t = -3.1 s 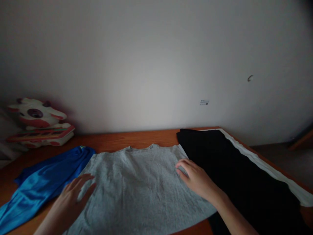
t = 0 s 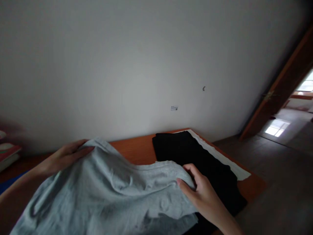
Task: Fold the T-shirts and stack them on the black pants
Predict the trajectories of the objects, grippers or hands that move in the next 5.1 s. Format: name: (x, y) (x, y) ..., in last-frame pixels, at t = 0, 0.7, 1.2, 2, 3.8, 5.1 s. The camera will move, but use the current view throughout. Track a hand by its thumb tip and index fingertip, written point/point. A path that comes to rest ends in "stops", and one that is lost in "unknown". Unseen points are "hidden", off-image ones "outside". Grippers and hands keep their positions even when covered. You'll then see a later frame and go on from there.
grey T-shirt: (112, 196) (187, 179) (187, 182) stops
blue marathon T-shirt: (10, 183) (10, 183) (10, 183) (10, 183) (95, 193) (102, 200)
right hand: (179, 179)/(181, 174) (195, 174)/(194, 169) (194, 150)/(194, 146) (133, 172)/(141, 178) unknown

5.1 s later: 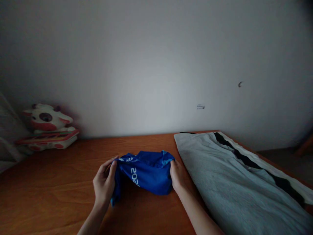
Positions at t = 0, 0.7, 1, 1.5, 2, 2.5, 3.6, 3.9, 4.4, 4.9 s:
blue marathon T-shirt: (144, 172) (146, 178) (145, 175) (149, 176) (142, 184) (146, 185) (140, 187) (143, 192) (146, 189) (150, 183)
left hand: (116, 163)/(116, 159) (125, 167)/(123, 163) (121, 164)/(120, 167) (121, 168)/(122, 173) (136, 171)/(141, 168) (133, 166)/(134, 165) (116, 167)/(117, 170) (137, 185)/(131, 162) (123, 170)/(121, 175) (119, 165)/(111, 171)

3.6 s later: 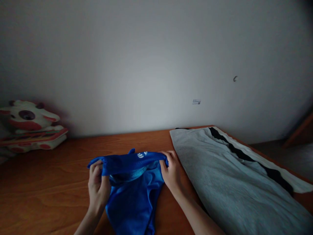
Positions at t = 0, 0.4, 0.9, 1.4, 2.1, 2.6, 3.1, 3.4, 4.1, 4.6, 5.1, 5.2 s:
blue marathon T-shirt: (133, 186) (136, 190) (139, 188) (144, 182) (139, 197) (139, 179) (138, 179) (132, 168) (130, 165) (132, 163) (135, 179) (135, 179)
left hand: (105, 167)/(108, 170) (130, 185)/(124, 160) (113, 170)/(112, 175) (110, 164)/(100, 171) (104, 182)/(100, 192) unknown
right hand: (162, 157)/(158, 153) (151, 175)/(150, 165) (159, 157)/(156, 161) (167, 151)/(167, 149) (171, 168)/(173, 171) (164, 152)/(164, 151) (157, 170)/(156, 168) (168, 157)/(166, 155) (158, 162)/(162, 151) (172, 149)/(171, 153) (166, 150)/(168, 156) (159, 160)/(163, 155)

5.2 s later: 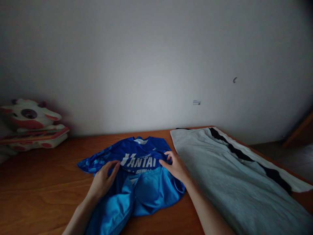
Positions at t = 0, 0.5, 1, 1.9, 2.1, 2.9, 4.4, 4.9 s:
blue marathon T-shirt: (136, 178) (137, 177) (138, 177) (138, 183) (138, 182) (139, 181) (136, 164) (136, 165)
left hand: (121, 165)/(121, 163) (124, 174)/(119, 163) (124, 179)/(118, 161) (122, 174)/(119, 164) (123, 174)/(120, 164) (126, 175)/(120, 166) (128, 163)/(122, 170) (115, 199)/(118, 181)
right hand: (160, 159)/(164, 154) (180, 146)/(178, 147) (160, 161)/(160, 159) (158, 168)/(164, 156) (159, 170)/(162, 156) (156, 171)/(158, 161) (156, 162)/(160, 156) (162, 166)/(163, 165)

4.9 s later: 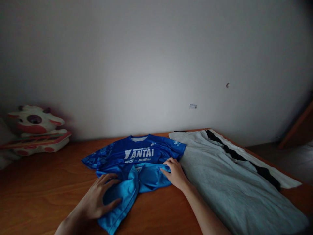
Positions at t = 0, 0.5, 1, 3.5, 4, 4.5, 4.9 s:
blue marathon T-shirt: (136, 166) (136, 170) (137, 183) (133, 197) (133, 193) stops
left hand: (116, 199)/(119, 183) (106, 177)/(105, 185) (102, 188)/(101, 199) unknown
right hand: (161, 167)/(162, 166) (172, 158)/(172, 163) (186, 176)/(178, 191) (211, 223)/(200, 215) (186, 198)/(180, 186) (182, 213)/(181, 213) (154, 168)/(154, 159)

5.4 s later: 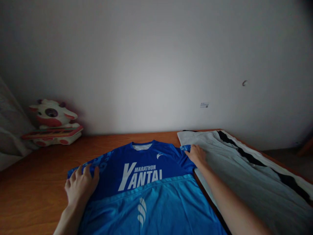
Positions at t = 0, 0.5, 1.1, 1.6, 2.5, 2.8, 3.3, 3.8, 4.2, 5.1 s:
left hand: (98, 166)/(91, 164) (90, 170)/(80, 172) (94, 164)/(97, 153) (121, 171)/(123, 169) (112, 173)/(114, 165) (121, 177)/(121, 165) (116, 170)/(115, 160) (134, 163)/(126, 155) (125, 164)/(122, 155) (155, 170)/(157, 160)
right hand: (186, 150)/(189, 148) (181, 151)/(182, 144) (151, 166)/(148, 162) (143, 173)/(138, 164) (136, 182)/(132, 178) (136, 182)/(132, 178) (136, 183)/(132, 178) (136, 183)/(132, 178) (136, 182)/(133, 176) (162, 153)/(159, 155)

